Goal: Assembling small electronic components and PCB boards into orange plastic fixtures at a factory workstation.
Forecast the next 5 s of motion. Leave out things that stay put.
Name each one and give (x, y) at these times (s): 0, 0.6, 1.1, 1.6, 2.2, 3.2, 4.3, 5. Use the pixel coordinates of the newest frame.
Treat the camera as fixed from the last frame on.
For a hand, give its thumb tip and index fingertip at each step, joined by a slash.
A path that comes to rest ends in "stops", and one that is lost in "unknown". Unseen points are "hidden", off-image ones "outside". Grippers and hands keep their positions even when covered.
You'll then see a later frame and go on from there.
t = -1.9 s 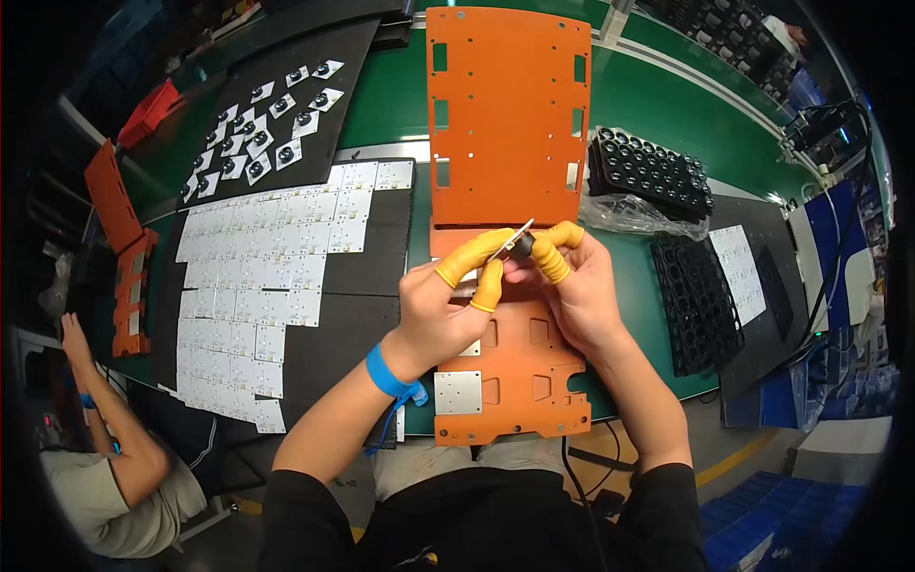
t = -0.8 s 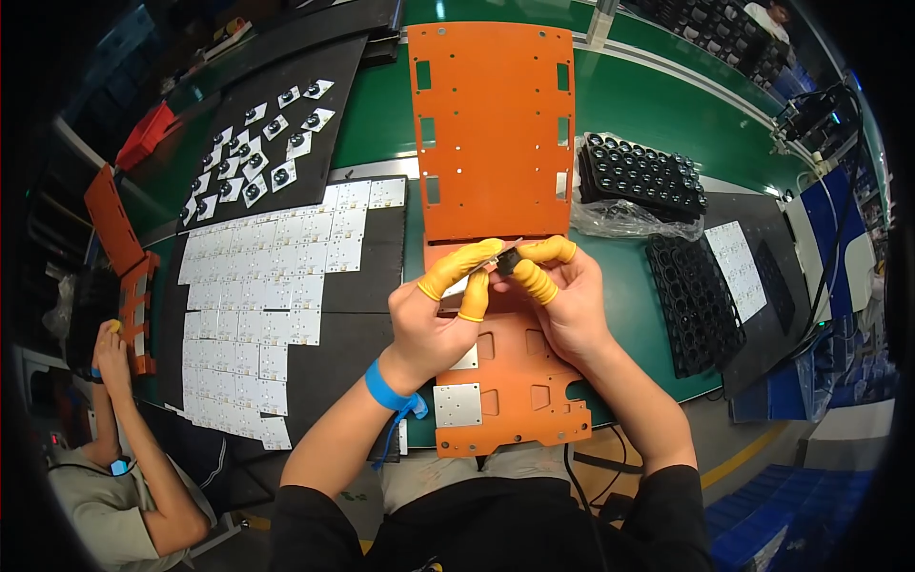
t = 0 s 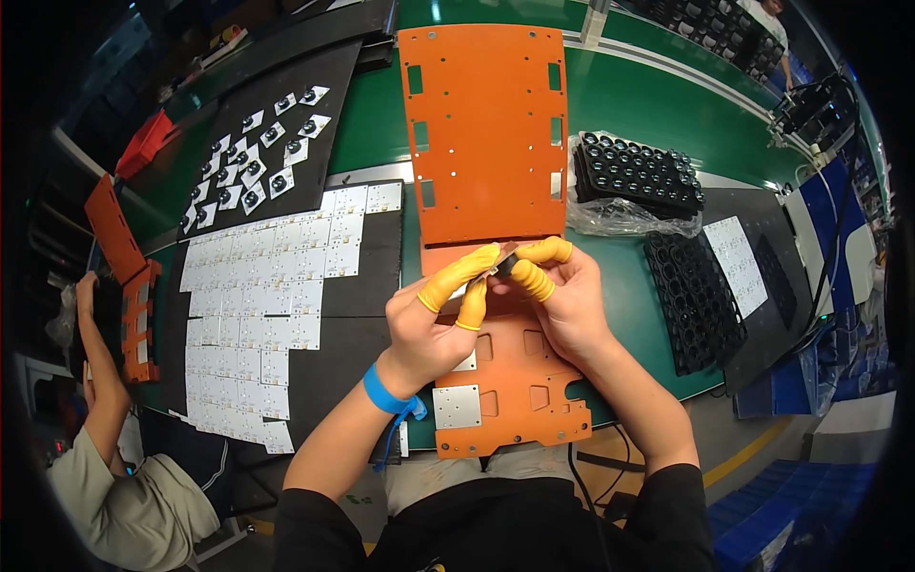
small square PCB board: (499, 260) (499, 266) (499, 269) (508, 282) (564, 278) (547, 287) stops
small square PCB board: (383, 197) (383, 197) (383, 197) (383, 197) (383, 197) hidden (474, 233) (500, 248)
left hand: (480, 281)/(490, 252) (477, 288)/(489, 260) (480, 289)/(489, 261) (490, 300)/(498, 283) (401, 239)/(410, 214) (393, 229)/(387, 215) (463, 255)/(458, 222) (483, 275)/(488, 244)
right hand: (521, 272)/(515, 251) (520, 275)/(510, 259) (519, 271)/(517, 254) (527, 264)/(516, 276) (578, 273)/(589, 283) (637, 198)/(632, 195) (524, 264)/(516, 227) (506, 277)/(520, 255)

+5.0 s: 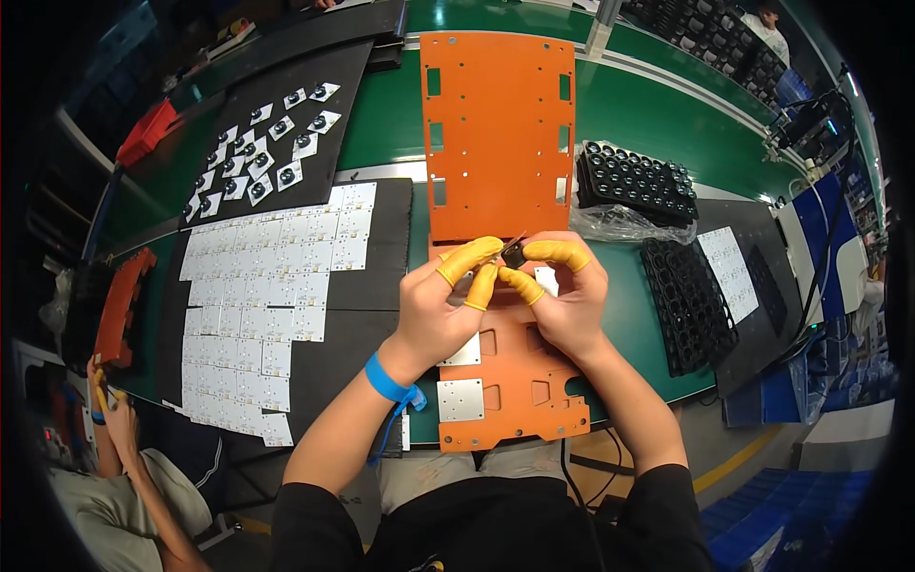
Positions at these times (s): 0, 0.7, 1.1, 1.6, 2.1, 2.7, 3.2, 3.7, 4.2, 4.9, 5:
small square PCB board: (508, 246) (507, 250) (504, 258) (513, 274) (576, 289) (563, 335) stops
small square PCB board: (353, 223) (353, 223) (353, 223) (353, 223) (353, 223) (353, 223) (353, 223) hidden hidden (419, 194) (431, 197)
left hand: (490, 272)/(497, 242) (492, 273)/(496, 246) (504, 282)/(502, 252) (497, 294)/(506, 272) (467, 249)/(475, 229) (420, 233)/(421, 219) (420, 240)/(405, 223) (415, 237)/(420, 221) (405, 224)/(407, 218) (410, 230)/(419, 212) (414, 232)/(426, 215)
right hand: (512, 274)/(526, 253) (516, 272)/(525, 257) (516, 276)/(522, 253) (516, 260)/(512, 270) (589, 282)/(591, 290) (577, 328)/(591, 338) (579, 327)/(590, 338) (625, 258)/(623, 259) (680, 185)/(688, 180) (612, 198)/(610, 187) (598, 205)/(594, 190)

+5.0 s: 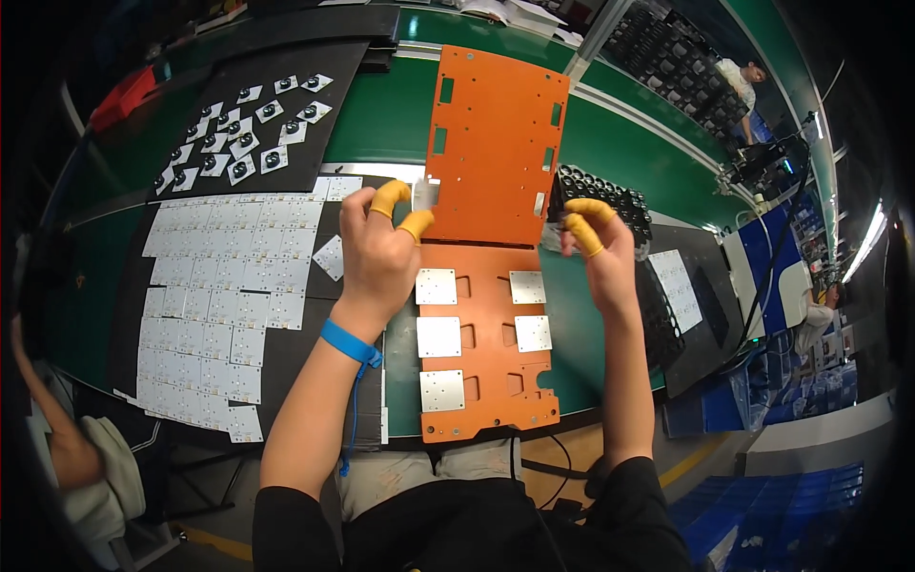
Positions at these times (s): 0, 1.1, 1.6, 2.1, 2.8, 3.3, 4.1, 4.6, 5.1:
small square PCB board: (425, 196) (474, 242) (476, 241) (476, 252) (499, 269) (572, 360) (541, 379) stops
left hand: (403, 228)/(418, 212) (458, 259)/(458, 213) (462, 266)/(472, 233) (477, 275)/(489, 236) (468, 282)/(497, 258) (438, 236)/(447, 193) (431, 230)/(441, 185) (431, 227)/(423, 176) (433, 230)/(425, 181)
right hand: (572, 219)/(569, 206) (487, 270)/(497, 247) (480, 274)/(492, 255) (489, 269)/(494, 252) (509, 268)/(495, 267) (579, 360)/(576, 345) (544, 380)/(547, 348) (540, 332)/(552, 296) (530, 294)/(542, 285)

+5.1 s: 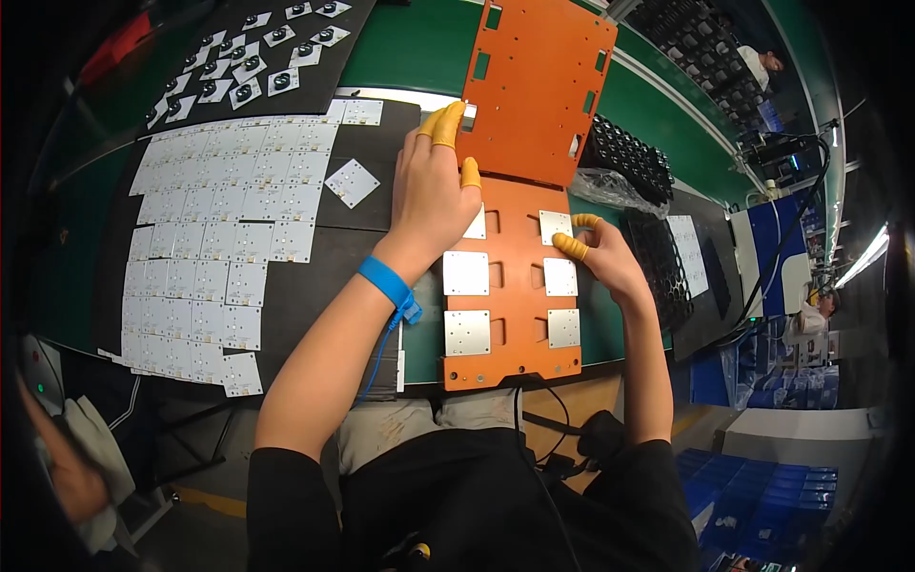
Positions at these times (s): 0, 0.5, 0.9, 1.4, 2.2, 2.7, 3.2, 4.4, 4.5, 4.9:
orange hinged fixture: (515, 184) (515, 184) (515, 184) (515, 184) (515, 184) (544, 200) (515, 276) (502, 273) stops
left hand: (461, 160)/(458, 107) (464, 166)/(456, 110) (459, 164)/(451, 109) (461, 163)/(454, 109) (457, 163)/(450, 110) (415, 128)/(421, 97) (422, 132)/(423, 100) (448, 156)/(451, 119) (448, 158)/(454, 122) (448, 161)/(456, 128)
right hand: (554, 238)/(563, 230) (551, 237)/(562, 243) (556, 225)/(562, 243) (554, 227)/(559, 241) (585, 132)/(594, 127) (668, 158)/(627, 151) (607, 418)/(579, 371) (544, 275)/(543, 272) stops

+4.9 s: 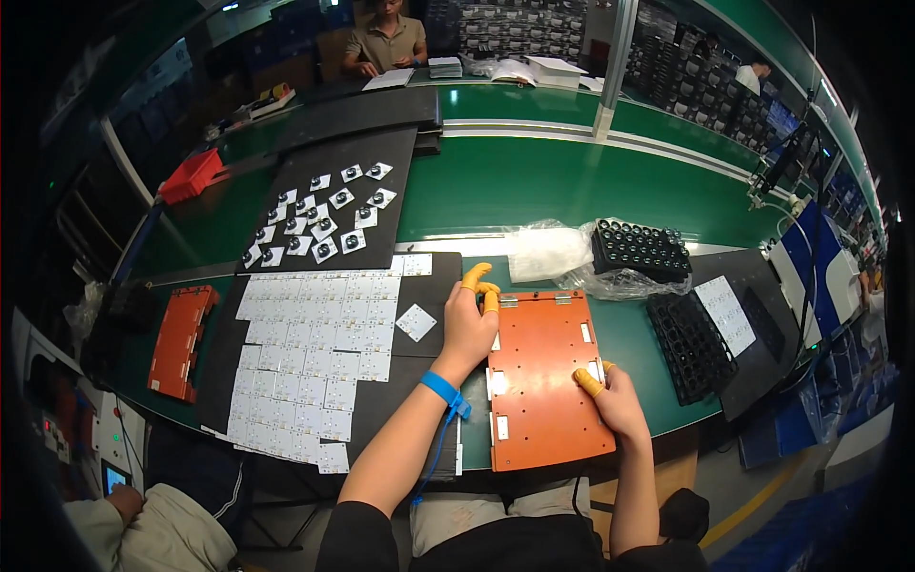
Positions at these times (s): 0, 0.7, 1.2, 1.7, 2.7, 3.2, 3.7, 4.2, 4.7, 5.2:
orange hinged fixture: (546, 378) (547, 379) (555, 380) (565, 395) (542, 393) (529, 407) (519, 413) (533, 390) (538, 410) (533, 409)
left hand: (487, 295)/(488, 268) (484, 297)/(483, 269) (488, 296)/(486, 269) (488, 296)/(486, 271) (505, 300)/(499, 294) (513, 297)/(508, 288) (508, 299)/(504, 287) (490, 298)/(491, 280) (498, 294)/(493, 276) (544, 467)/(639, 513)
right hand: (578, 373)/(582, 370) (573, 373)/(577, 373) (569, 390)/(572, 375) (586, 406)/(588, 387) (602, 421)/(598, 386) (604, 415)/(605, 383) (602, 409)/(599, 383) (598, 408)/(593, 388) (602, 402)/(594, 382) (596, 397)/(589, 380)

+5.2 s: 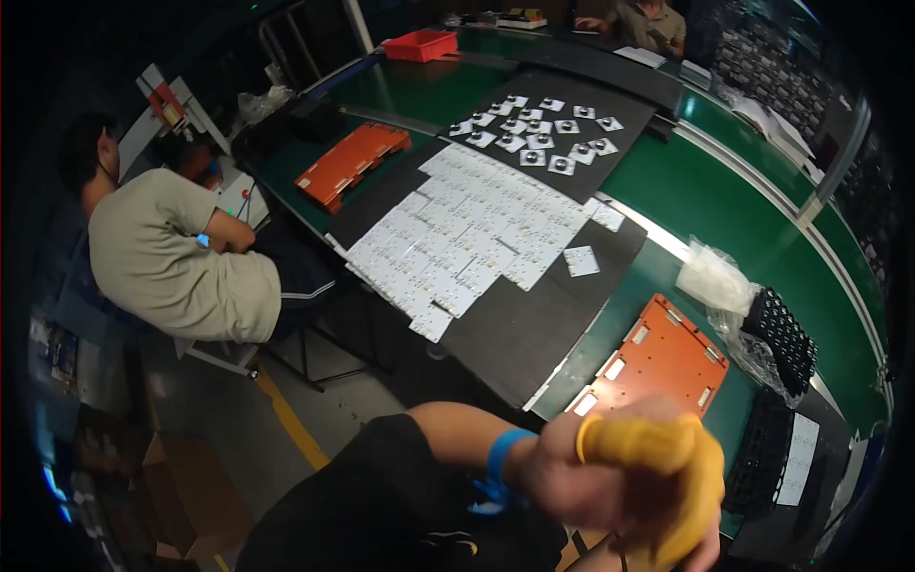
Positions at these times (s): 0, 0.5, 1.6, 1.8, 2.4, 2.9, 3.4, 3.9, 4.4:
left hand: (672, 396)/(692, 517) (521, 472)/outside (586, 393)/(657, 527) (566, 369)/(609, 554) (594, 409)/(632, 508) (593, 342)/outside (629, 351)/outside (670, 363)/outside (688, 356)/(767, 535)

